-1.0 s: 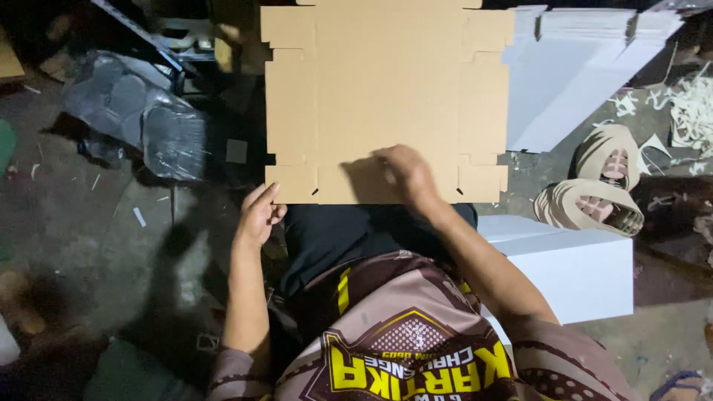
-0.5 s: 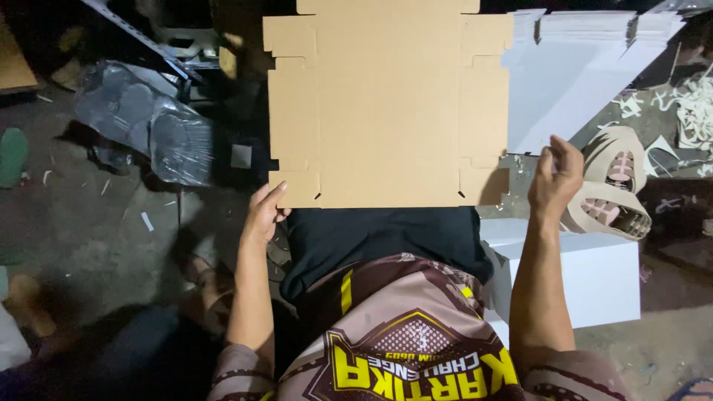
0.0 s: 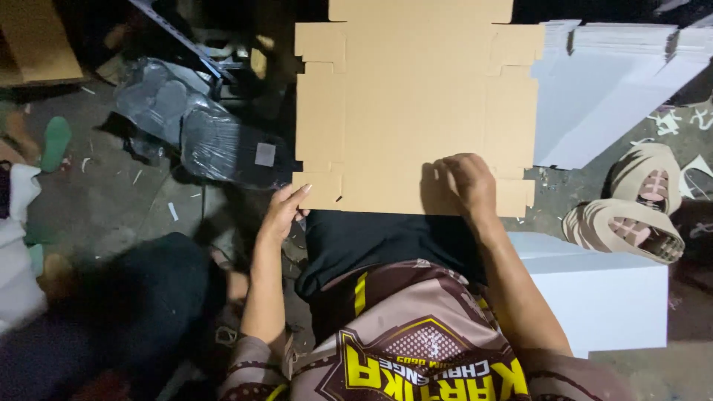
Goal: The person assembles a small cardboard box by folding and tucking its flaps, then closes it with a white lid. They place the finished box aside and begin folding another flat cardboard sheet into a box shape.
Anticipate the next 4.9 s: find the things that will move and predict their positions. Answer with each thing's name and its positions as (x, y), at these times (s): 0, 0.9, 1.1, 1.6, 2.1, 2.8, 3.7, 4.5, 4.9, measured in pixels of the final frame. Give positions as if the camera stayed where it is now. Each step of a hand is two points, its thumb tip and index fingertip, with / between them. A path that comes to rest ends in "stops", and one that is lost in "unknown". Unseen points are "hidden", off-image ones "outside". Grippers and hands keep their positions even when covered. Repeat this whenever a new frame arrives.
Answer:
flat brown cardboard box blank: (418, 80) (419, 77) (414, 74) (417, 62) (418, 63) (420, 69) (416, 70) (414, 66) (406, 74)
left hand: (311, 185)/(311, 188) (302, 40)/(319, 41) (307, 33)/(325, 37) (317, 29)/(325, 23) (320, 28)/(327, 25) (323, 31)/(321, 36) (435, 63)/(437, 45) (480, 55)/(488, 33) (485, 46)/(501, 31)
right hand: (447, 170)/(444, 162) (407, 152)/(398, 147) (372, 116)/(374, 114) (370, 40)/(360, 34) (359, 28)/(349, 25) (389, 40)/(390, 30) (547, 44)/(532, 58) (525, 46)/(504, 47) (517, 60)/(500, 57)

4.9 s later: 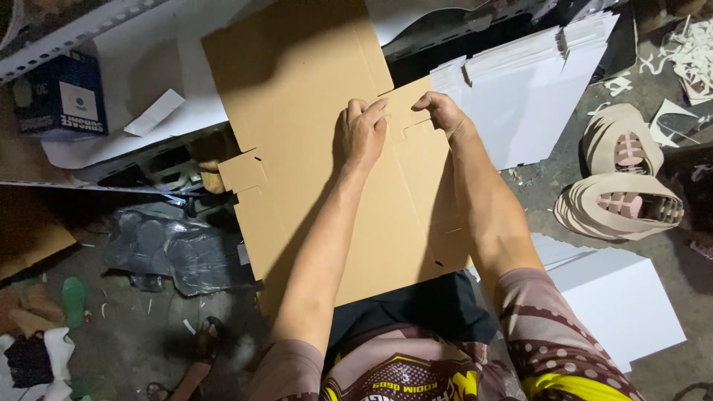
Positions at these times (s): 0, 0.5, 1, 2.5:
flat brown cardboard box blank: (331, 153) (329, 153) (332, 151) (326, 168)
left hand: (379, 118)/(387, 103) (381, 125)/(381, 102) (380, 116)/(382, 107) (237, 290)/(251, 284)
right hand: (424, 106)/(410, 106) (420, 105)/(407, 107) (414, 101)/(396, 103) (484, 219)/(481, 211)

